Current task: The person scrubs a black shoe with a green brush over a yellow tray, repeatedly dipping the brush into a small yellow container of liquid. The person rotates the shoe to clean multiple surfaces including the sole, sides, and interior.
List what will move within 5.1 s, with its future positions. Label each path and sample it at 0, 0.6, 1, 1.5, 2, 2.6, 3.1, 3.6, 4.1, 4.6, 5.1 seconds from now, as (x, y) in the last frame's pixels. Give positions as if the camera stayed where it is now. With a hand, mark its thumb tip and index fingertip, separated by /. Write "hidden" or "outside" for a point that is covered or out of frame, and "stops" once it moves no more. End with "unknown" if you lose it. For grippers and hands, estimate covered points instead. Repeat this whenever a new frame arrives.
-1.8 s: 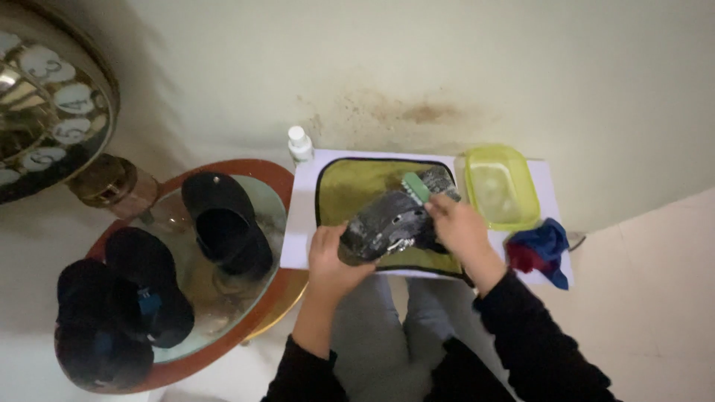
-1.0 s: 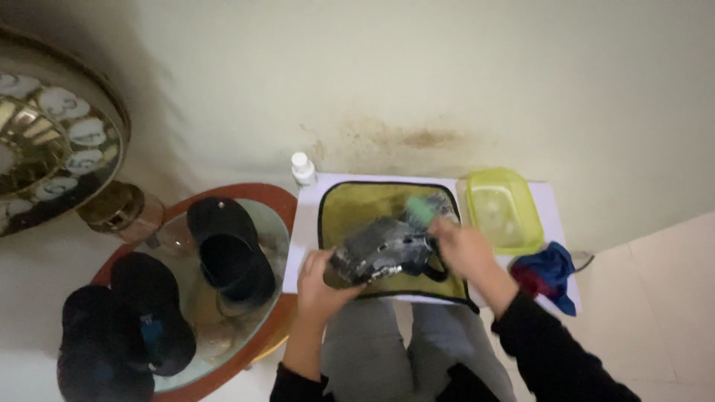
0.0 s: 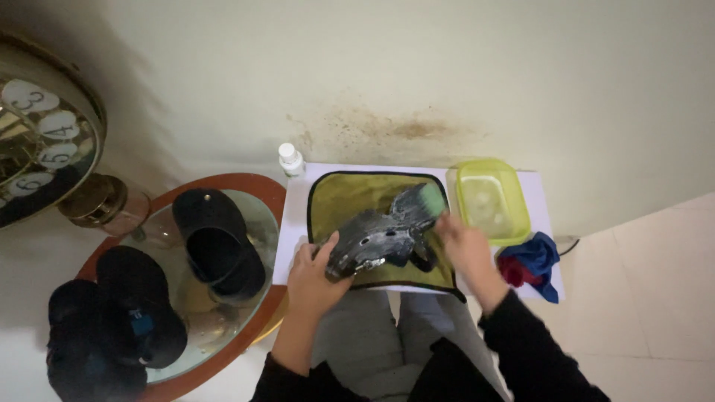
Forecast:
green scrub brush: (435, 202) (444, 202) (409, 211) (366, 255) (436, 195) (432, 203) (397, 201) (391, 212) (493, 194) (482, 190) (402, 205)
left hand: (350, 276)/(334, 235) (348, 280)/(333, 241) (352, 280)/(333, 243) (355, 279)/(334, 246) (353, 282)/(334, 245) (353, 280)/(330, 242) (354, 275)/(332, 240) (354, 274)/(329, 241) (354, 268)/(328, 235) (357, 239)/(328, 233) (372, 258)/(331, 220)
right hand: (439, 228)/(441, 226) (450, 220)/(450, 217) (417, 238)/(414, 226) (385, 283)/(378, 271) (444, 214)/(445, 211) (440, 225)/(441, 219) (409, 223)/(407, 214) (401, 241)/(401, 233) (495, 210)/(498, 207) (485, 204)/(487, 201) (415, 227)/(416, 222)

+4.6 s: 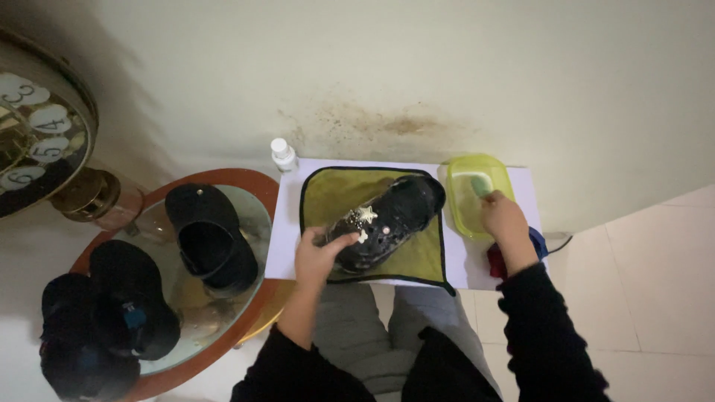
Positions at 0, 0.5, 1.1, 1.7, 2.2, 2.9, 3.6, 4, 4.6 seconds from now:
black clog with white charms: (383, 221) (382, 220) (397, 227) (393, 221) (392, 223) (384, 219) (377, 215) stops
green scrub brush: (483, 189) (403, 203) (416, 192) (413, 216) (406, 195) (405, 218) (410, 208) (399, 218) (376, 221)
left hand: (356, 238)/(327, 232) (372, 257)/(331, 218) (386, 260)/(359, 214) (379, 253)/(343, 212) (381, 255)/(344, 217) (370, 246)/(329, 222) (365, 234)/(327, 228) (354, 230)/(318, 230) (367, 250)/(328, 212)
right hand: (486, 203)/(487, 200) (415, 226)/(416, 221) (426, 227)/(426, 214) (424, 256)/(428, 242) (420, 230)/(420, 214) (424, 250)/(418, 234) (408, 235)/(411, 238) (408, 243)/(410, 245) (389, 249)/(391, 242)

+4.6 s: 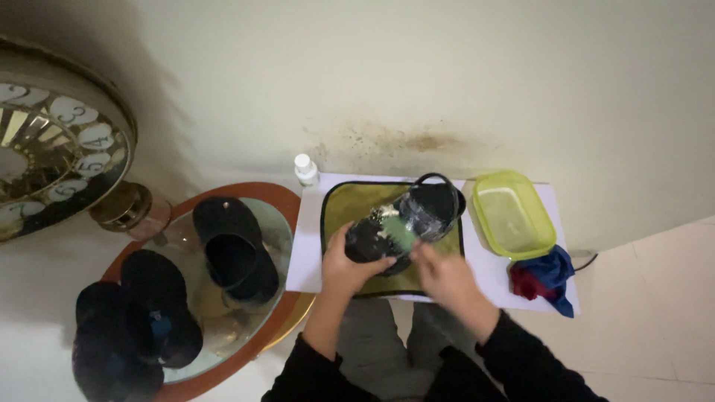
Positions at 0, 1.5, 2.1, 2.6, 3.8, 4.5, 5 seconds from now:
black clog with white charms: (403, 224) (394, 214) (388, 209) (389, 208) (408, 219) (404, 227) (408, 229)
green scrub brush: (399, 233) (397, 239) (388, 248) (395, 236) (404, 234) (437, 227) (476, 209)
left hand: (392, 262)/(352, 225) (367, 234)/(340, 241) (359, 226)/(342, 241) (367, 233)/(331, 225) (387, 272)/(372, 231) (382, 274)/(369, 232) (374, 275)/(374, 226)
right hand: (412, 261)/(413, 254) (409, 258)/(413, 260) (406, 273)/(402, 265) (408, 257)/(406, 255) (417, 260)/(417, 253) (446, 252)/(448, 253) (479, 232)/(481, 234)

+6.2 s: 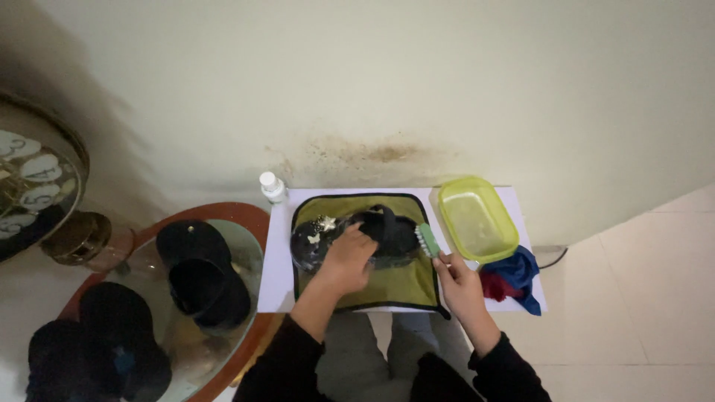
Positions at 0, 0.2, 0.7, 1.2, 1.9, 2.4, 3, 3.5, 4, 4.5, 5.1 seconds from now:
green scrub brush: (428, 241) (429, 238) (392, 265) (387, 262) (392, 226) (385, 232) (386, 234) (382, 231) (395, 265) (381, 226) (380, 239)
left hand: (375, 264)/(374, 248) (400, 247)/(380, 221) (384, 223)/(385, 215) (374, 216)/(377, 217) (345, 203)/(380, 207) (328, 201)/(381, 204) (323, 206)/(380, 206) (321, 206)/(379, 206) (317, 203)/(373, 206) (379, 236)/(385, 242) (384, 255)/(378, 264)
right hand: (436, 261)/(436, 261) (438, 261)/(437, 263) (403, 292)/(404, 281) (417, 286)/(404, 273) (403, 254)/(402, 247) (397, 266)/(394, 249) (395, 252)/(401, 264) (391, 251)/(398, 268) (402, 285)/(400, 296) (397, 242)/(399, 236) (396, 262)/(396, 263)

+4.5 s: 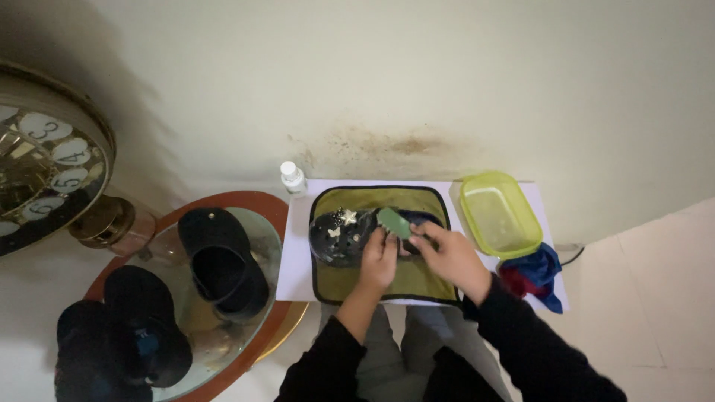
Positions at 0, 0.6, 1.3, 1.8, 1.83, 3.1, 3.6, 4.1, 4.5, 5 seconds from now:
green scrub brush: (395, 224) (394, 237) (401, 231) (399, 227) (397, 216) (406, 221) (398, 244) (415, 217) (441, 242) (414, 250)
left hand: (393, 234)/(399, 240) (397, 253)/(390, 262) (403, 249)/(395, 254) (402, 254)/(394, 264) (400, 254)/(393, 264) (402, 258)/(394, 268) (402, 265)/(393, 272) (401, 250)/(396, 264) (398, 238)/(376, 231) (402, 280)/(387, 217)
right hand: (412, 241)/(413, 235) (410, 261)/(410, 262) (412, 253)/(415, 253) (413, 249)/(414, 247) (412, 243)/(414, 243) (414, 240)/(418, 239) (414, 276)/(412, 266) (427, 236)/(427, 233) (459, 251)/(458, 249) (432, 254)/(433, 254)

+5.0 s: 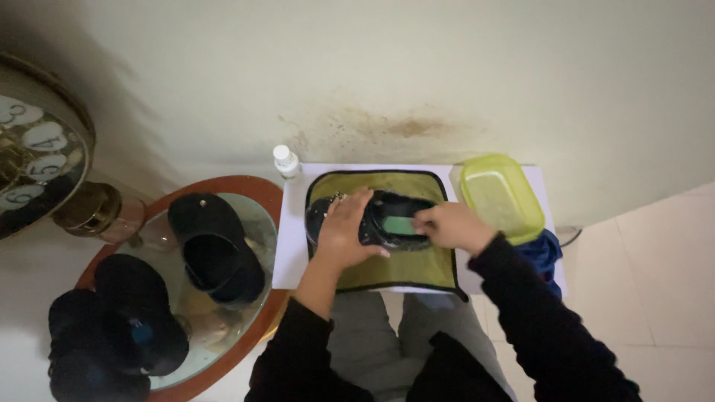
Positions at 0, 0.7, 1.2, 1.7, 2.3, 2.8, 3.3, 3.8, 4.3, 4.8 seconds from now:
green scrub brush: (401, 226) hidden hidden (385, 201) (422, 188) (404, 204) (386, 221) (388, 231) (412, 228) (436, 226)
left hand: (388, 256)/(372, 192) (381, 255)/(366, 193) (379, 255)/(365, 194) (376, 251)/(363, 193) (377, 255)/(365, 195) (375, 251)/(364, 193) (374, 252)/(363, 194) (373, 250)/(364, 193) (370, 250)/(363, 194) (382, 258)/(360, 194)
right hand: (419, 230)/(420, 230) (380, 219)/(384, 218) (398, 212)/(387, 209) (405, 208)/(392, 205) (440, 195)/(437, 189) (379, 216)/(378, 222) (401, 225)/(409, 229) (402, 233)/(405, 232) (380, 237)/(389, 238) (460, 224)/(457, 216)

